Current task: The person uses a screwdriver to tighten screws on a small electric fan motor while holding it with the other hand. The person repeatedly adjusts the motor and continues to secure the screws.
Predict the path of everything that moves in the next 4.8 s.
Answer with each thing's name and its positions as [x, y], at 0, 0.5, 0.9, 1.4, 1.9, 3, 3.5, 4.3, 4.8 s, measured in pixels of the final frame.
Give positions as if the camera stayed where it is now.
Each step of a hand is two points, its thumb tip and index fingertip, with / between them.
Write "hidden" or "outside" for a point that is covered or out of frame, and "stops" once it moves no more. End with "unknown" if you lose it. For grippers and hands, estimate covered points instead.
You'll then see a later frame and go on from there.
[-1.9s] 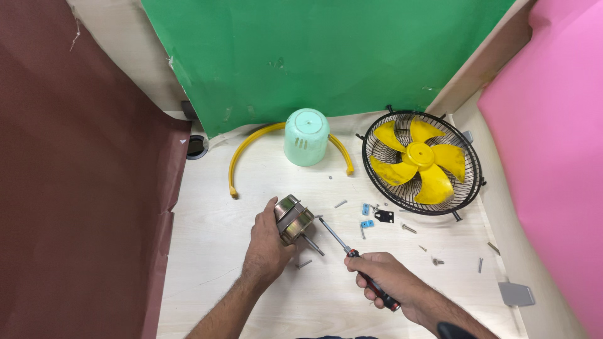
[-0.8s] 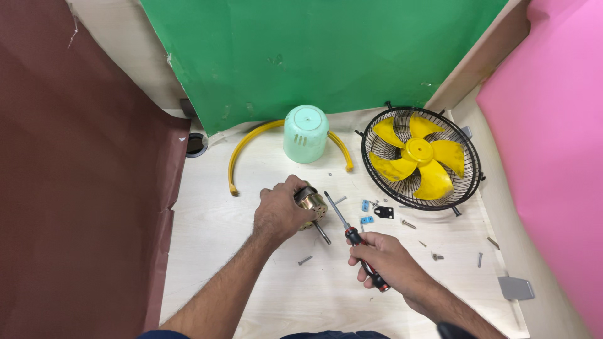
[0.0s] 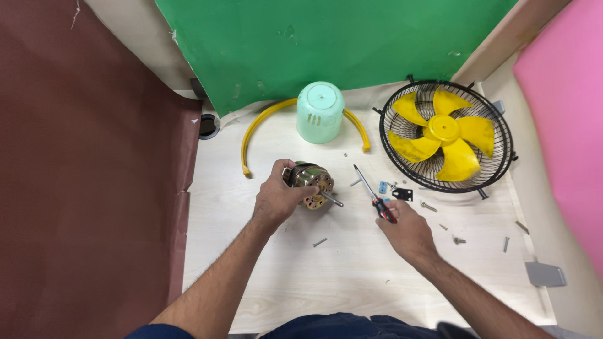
metal fan motor: [311, 185] [314, 183] [300, 185] [306, 188] [299, 197] [293, 185] [305, 190] [308, 191] [313, 190]
red and black screwdriver: [378, 202] [346, 201] stops
long silver screw: [356, 183] [356, 183] [363, 159] [354, 145] hidden [306, 195] [296, 205] hidden hidden
left hand: [317, 194]/[294, 170] [316, 198]/[296, 174] [300, 207]/[284, 186] [300, 211]/[286, 186] [308, 206]/[288, 199] [283, 190]/[283, 198] [284, 191]/[280, 195] [290, 194]/[288, 195] [298, 195]/[297, 198]
right hand: [377, 220]/[387, 206] [364, 183]/[368, 171] [361, 165]/[365, 165] [348, 150]/[353, 150] [312, 190]/[311, 195] [311, 202]/[311, 193] [305, 207]/[307, 212] [297, 214]/[305, 216] [309, 209]/[313, 208]

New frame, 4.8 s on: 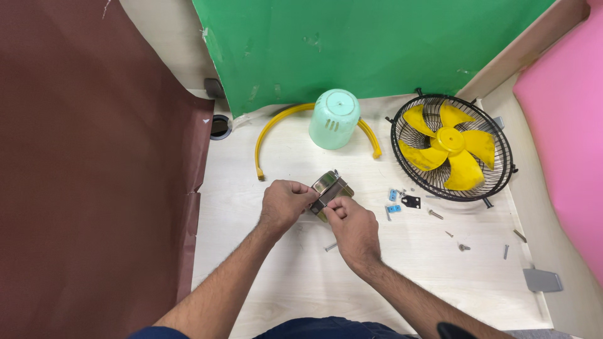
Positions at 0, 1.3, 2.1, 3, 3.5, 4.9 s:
metal fan motor: [331, 192] [329, 188] [333, 188] [339, 183] [342, 183] [333, 199]
red and black screwdriver: [361, 191] [361, 191] [361, 191] [366, 219] [395, 230] [379, 236]
left hand: [314, 197]/[312, 200] [334, 213]/[314, 199] [331, 211]/[313, 192] [333, 202]/[322, 190] [338, 202]/[327, 190] [332, 195]/[322, 192]
right hand: [327, 211]/[329, 211] [334, 208]/[337, 205] [362, 237]/[372, 222] [363, 224]/[366, 220] [383, 236]/[386, 232] [369, 244]/[375, 230]

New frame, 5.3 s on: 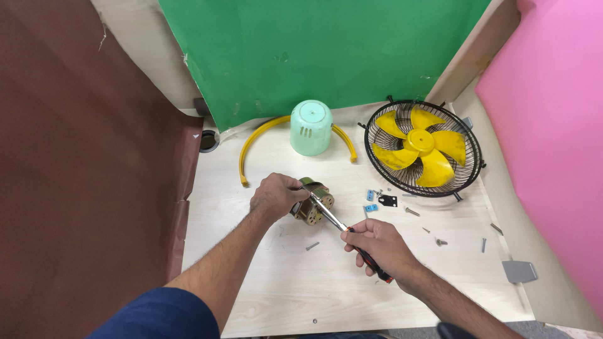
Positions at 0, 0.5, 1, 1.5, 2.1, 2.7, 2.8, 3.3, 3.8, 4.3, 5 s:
red and black screwdriver: [351, 235] [353, 216] [350, 196] [354, 192] [350, 194] [348, 197] [348, 195] [346, 197] [351, 194] [350, 196] [344, 197]
left hand: [308, 197]/[303, 195] [313, 188]/[305, 185] [316, 184]/[306, 185] [312, 184]/[304, 183] [308, 184]/[301, 183] [310, 185]/[303, 184] [309, 185]/[302, 183] [308, 182]/[303, 181] stops
right hand: [344, 235]/[349, 240] [347, 232]/[355, 236] [358, 220]/[358, 241] [350, 227]/[360, 229] [346, 224]/[353, 229] [351, 218]/[353, 233] [345, 225]/[356, 228] [352, 215]/[350, 233] [350, 217]/[354, 232] [344, 223]/[354, 228] [346, 222]/[352, 231]

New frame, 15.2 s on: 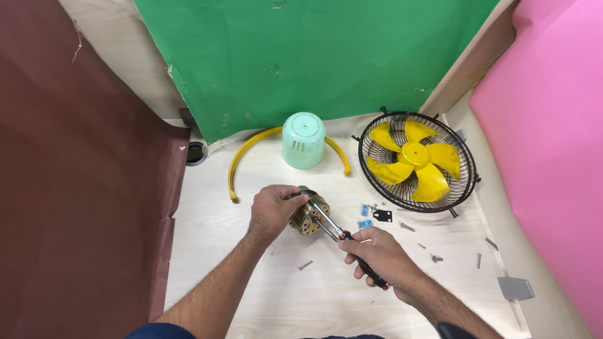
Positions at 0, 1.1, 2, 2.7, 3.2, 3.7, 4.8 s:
right hand: [341, 245]/[350, 248] [346, 238]/[348, 253] [347, 233]/[350, 250] [349, 232]/[350, 252] [352, 232]/[351, 252] [346, 233]/[347, 254] [343, 227]/[353, 247]

